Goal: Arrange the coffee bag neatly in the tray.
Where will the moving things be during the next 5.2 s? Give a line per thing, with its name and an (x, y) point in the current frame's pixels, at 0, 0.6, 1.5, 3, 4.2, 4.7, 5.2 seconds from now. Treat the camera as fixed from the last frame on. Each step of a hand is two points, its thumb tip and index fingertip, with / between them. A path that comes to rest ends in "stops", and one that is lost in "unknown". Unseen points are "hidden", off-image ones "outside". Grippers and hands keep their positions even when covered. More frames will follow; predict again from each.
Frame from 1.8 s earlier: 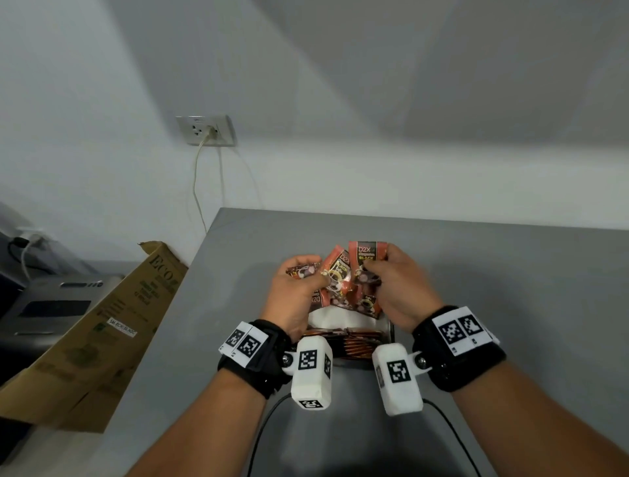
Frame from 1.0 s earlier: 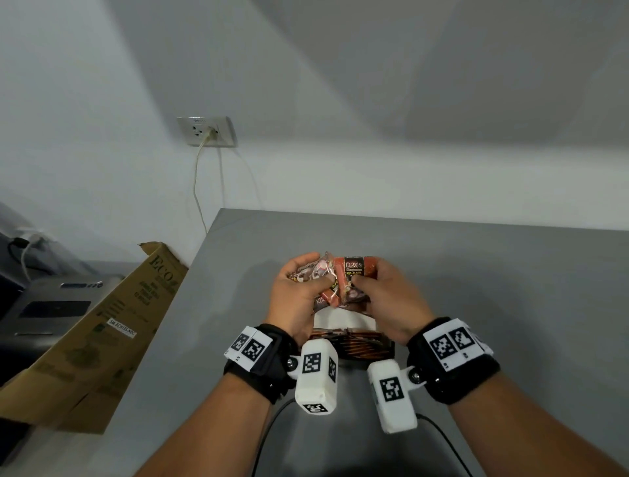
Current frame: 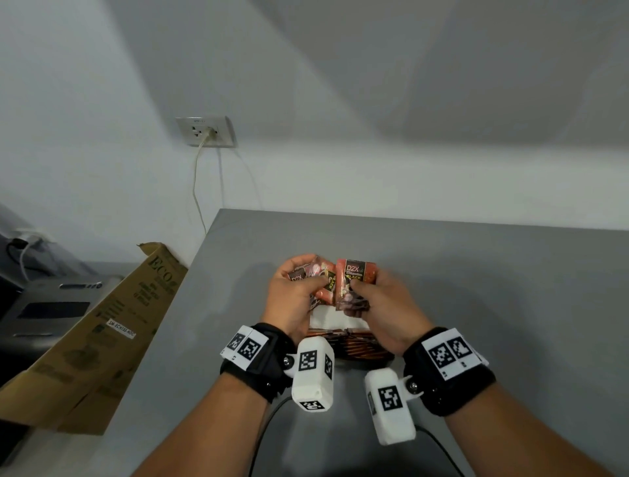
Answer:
bunch of orange coffee sachets: (337, 281) (337, 285) (329, 304) (302, 293) (284, 292) (302, 296) (266, 292)
left hand: (327, 283)/(319, 260) (317, 259)/(335, 265) (342, 300)/(346, 277) (315, 294)/(308, 277) (297, 298)/(294, 281) (314, 307)/(305, 286) (274, 298)/(278, 282)
right hand: (351, 282)/(344, 272) (356, 282)/(343, 266) (318, 336)/(304, 280) (383, 290)/(381, 287) (351, 289)/(342, 291) (346, 278)/(340, 275) (333, 282)/(321, 285)

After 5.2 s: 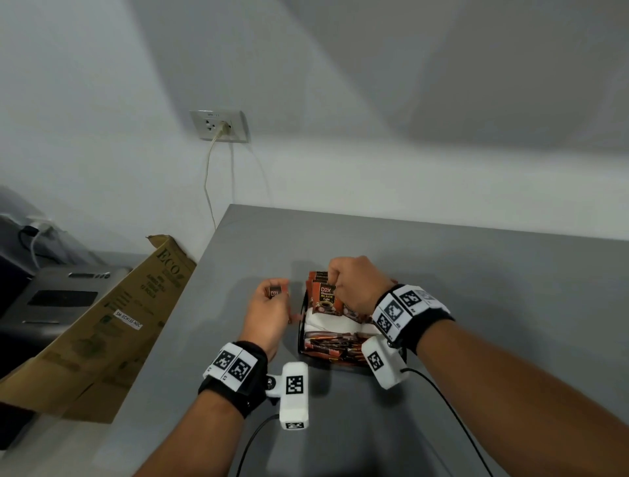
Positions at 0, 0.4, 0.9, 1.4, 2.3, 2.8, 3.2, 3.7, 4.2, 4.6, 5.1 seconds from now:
bunch of orange coffee sachets: (276, 292) (282, 298) (299, 294) (279, 301) (326, 303) (321, 307) hidden hidden hidden hidden hidden
bunch of orange coffee sachets: hidden hidden hidden hidden hidden hidden hidden (354, 340) (354, 336) (359, 336) (368, 323)
left hand: (284, 299)/(289, 283) (292, 308)/(292, 292) (318, 308)/(304, 282) (286, 307)/(285, 290) (287, 307)/(289, 292) (287, 314)/(289, 302) (315, 337)/(316, 323) (342, 337)/(343, 327) (335, 322)/(340, 328) stops
right hand: (344, 285)/(332, 288) (340, 286)/(328, 288) (322, 292)/(313, 290) (340, 291)/(324, 294) (346, 289)/(329, 293) (342, 294)/(322, 297) (362, 309)/(355, 309) (371, 336)/(366, 327) (368, 332)/(368, 330) (367, 326)/(362, 328) (375, 323)/(371, 319)

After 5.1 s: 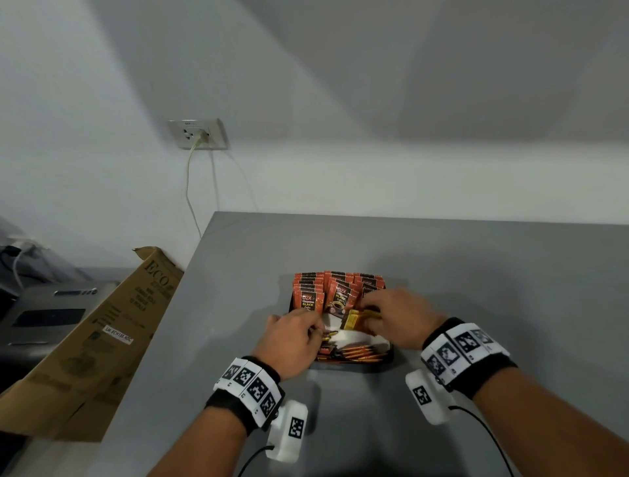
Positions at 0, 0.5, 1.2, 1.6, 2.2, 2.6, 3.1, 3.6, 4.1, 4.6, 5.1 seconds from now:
bunch of orange coffee sachets: (354, 321) (330, 295) (330, 295) (321, 300) (330, 292) (310, 300) (315, 305) (330, 285) (326, 288) (318, 294) (325, 293)
left hand: (320, 326)/(324, 331) (338, 284)/(348, 283) (337, 291)/(335, 265) (331, 267)/(332, 271) (331, 289)/(326, 272) (317, 275)/(320, 275) (331, 293)/(324, 278) (338, 297)/(319, 269) (326, 291)/(318, 269) (315, 291)/(310, 270) (310, 285)/(318, 271)
right hand: (360, 320)/(357, 316) (331, 298)/(330, 286) (337, 289)/(339, 259) (355, 285)/(350, 282) (349, 285)/(342, 279) (349, 305)/(338, 302) (345, 316)/(330, 321) (348, 274)/(347, 267) (342, 282)/(340, 276) (350, 301)/(340, 294) (349, 282)/(342, 268)

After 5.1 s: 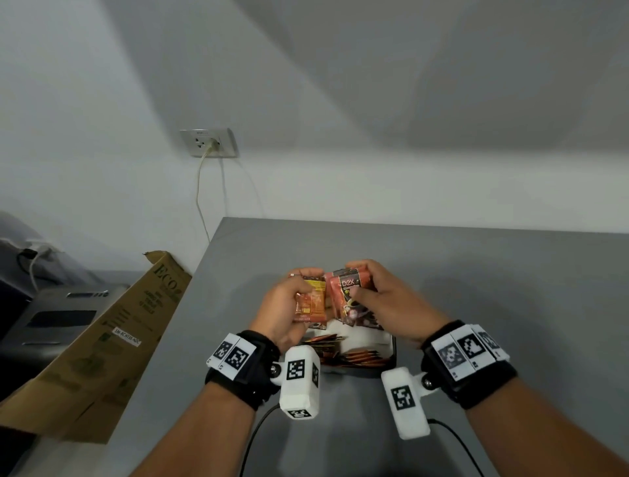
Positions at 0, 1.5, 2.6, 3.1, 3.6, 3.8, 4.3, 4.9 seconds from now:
bunch of orange coffee sachets: (329, 297) (327, 301) (325, 292) (301, 302) stops
left hand: (315, 289)/(323, 276) (333, 297)/(343, 286) (348, 301)/(334, 268) (314, 298)/(309, 283) (316, 305)/(313, 289) (316, 305)/(311, 290) (317, 306)/(314, 293) (314, 310)/(313, 295)
right hand: (352, 287)/(346, 273) (321, 321)/(315, 263) (346, 288)/(341, 279) (379, 309)/(371, 304) (384, 302)/(375, 300) (379, 302)/(374, 292) (351, 327)/(350, 320) (368, 315)/(362, 318)

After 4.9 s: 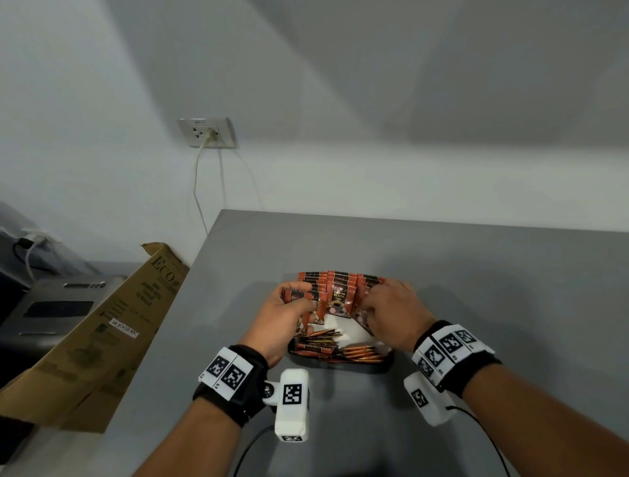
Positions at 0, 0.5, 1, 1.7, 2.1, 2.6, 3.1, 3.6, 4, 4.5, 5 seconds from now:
bunch of orange coffee sachets: (301, 300) (306, 299) (308, 301) (305, 302) (306, 303) (306, 303) (305, 303) (296, 304) (308, 293) (282, 300) (288, 304)
left hand: (312, 305)/(311, 289) (320, 305)/(319, 290) (321, 308)/(320, 292) (317, 308)/(315, 291) (319, 308)/(317, 291) (317, 308)/(315, 292) (310, 317)/(317, 292) (300, 314)/(310, 293) (326, 301)/(317, 283) (296, 307)/(294, 293) (297, 314)/(304, 292)
right hand: (367, 311)/(361, 314) (375, 329)/(376, 323) (372, 331)/(374, 324) (353, 326)/(344, 314) (362, 327)/(369, 330) (360, 323)/(372, 327) (339, 327)/(349, 337) (337, 317)/(345, 315) (350, 286)/(345, 285) (361, 293)/(350, 296) (356, 286)/(346, 285)

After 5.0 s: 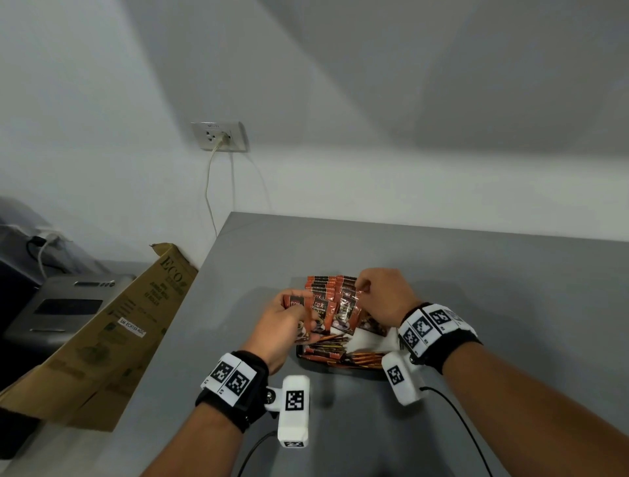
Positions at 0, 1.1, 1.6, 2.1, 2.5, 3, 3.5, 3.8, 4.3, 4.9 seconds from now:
bunch of orange coffee sachets: (298, 308) (314, 309) (319, 300) (315, 307) (338, 314) (347, 313) hidden hidden hidden hidden
bunch of orange coffee sachets: (328, 344) (328, 344) (328, 344) (328, 344) (328, 344) (328, 344) (322, 336) (323, 332) (331, 292) (342, 298)
left hand: (307, 318)/(313, 296) (321, 323)/(325, 298) (331, 310)/(331, 292) (321, 320)/(320, 299) (332, 322)/(332, 297) (303, 325)/(309, 309) (316, 343)/(313, 322) (314, 338)/(306, 318) (330, 310)/(316, 292) (350, 291)/(352, 284)
right hand: (365, 292)/(355, 290) (386, 306)/(386, 303) (384, 299)/(380, 296) (388, 310)/(383, 308) (345, 298)/(339, 295) (368, 303)/(352, 309) (329, 339)/(322, 323) (330, 336)/(324, 326) (342, 294)/(338, 288) (338, 322)/(333, 277)

